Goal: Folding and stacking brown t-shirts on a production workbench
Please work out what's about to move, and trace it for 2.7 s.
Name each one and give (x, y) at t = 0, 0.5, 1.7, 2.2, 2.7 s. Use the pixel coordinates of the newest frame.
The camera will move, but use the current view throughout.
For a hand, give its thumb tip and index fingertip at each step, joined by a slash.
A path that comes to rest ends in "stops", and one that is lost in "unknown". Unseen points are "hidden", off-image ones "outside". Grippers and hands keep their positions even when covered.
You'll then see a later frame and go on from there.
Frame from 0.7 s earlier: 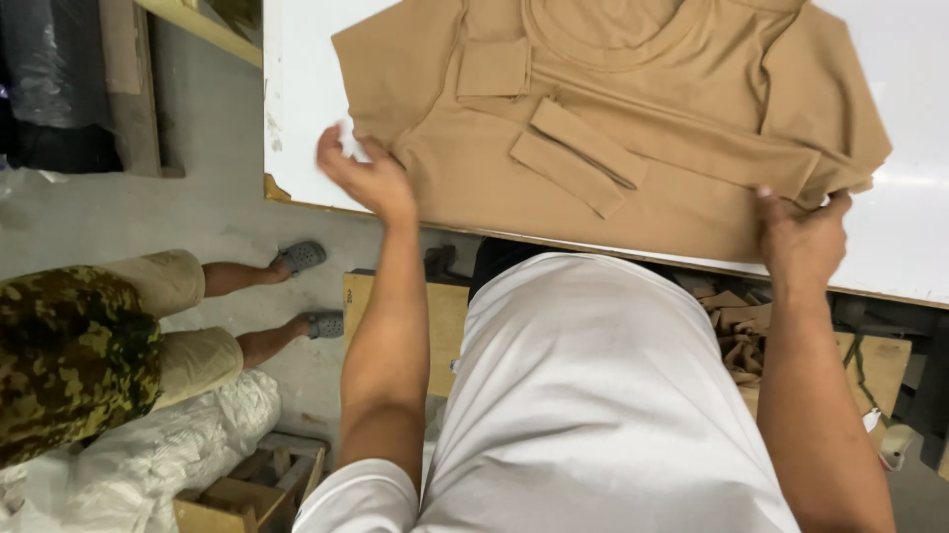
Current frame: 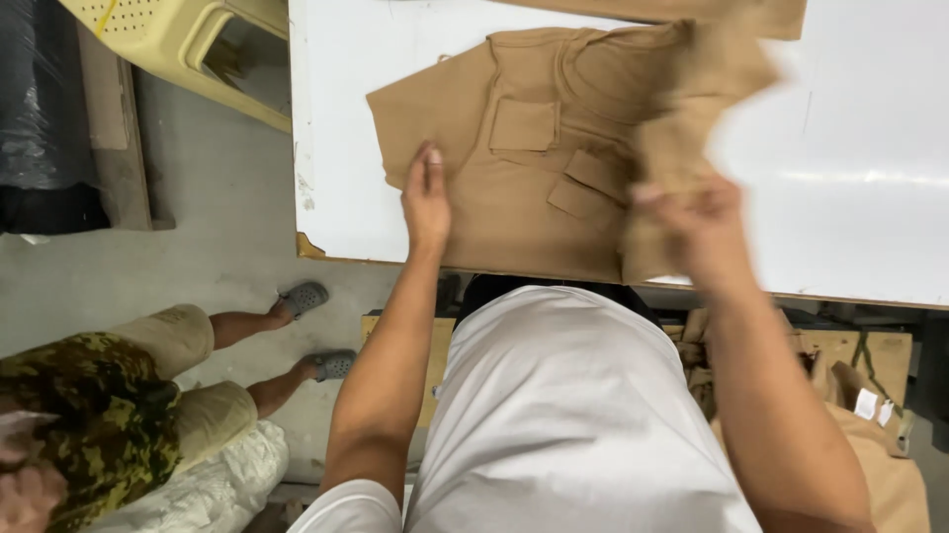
brown t-shirt: (571, 155) (521, 150) (747, 242) (852, 301) outside
stack of folded brown t-shirts: (882, 477) (882, 477) outside outside outside
left hand: (433, 155)/(433, 143) (477, 194)/(416, 154) (733, 244)/(732, 198) (858, 319)/(853, 267) outside
right hand: (636, 196)/(655, 193) (587, 200)/(632, 178) outside outside outside

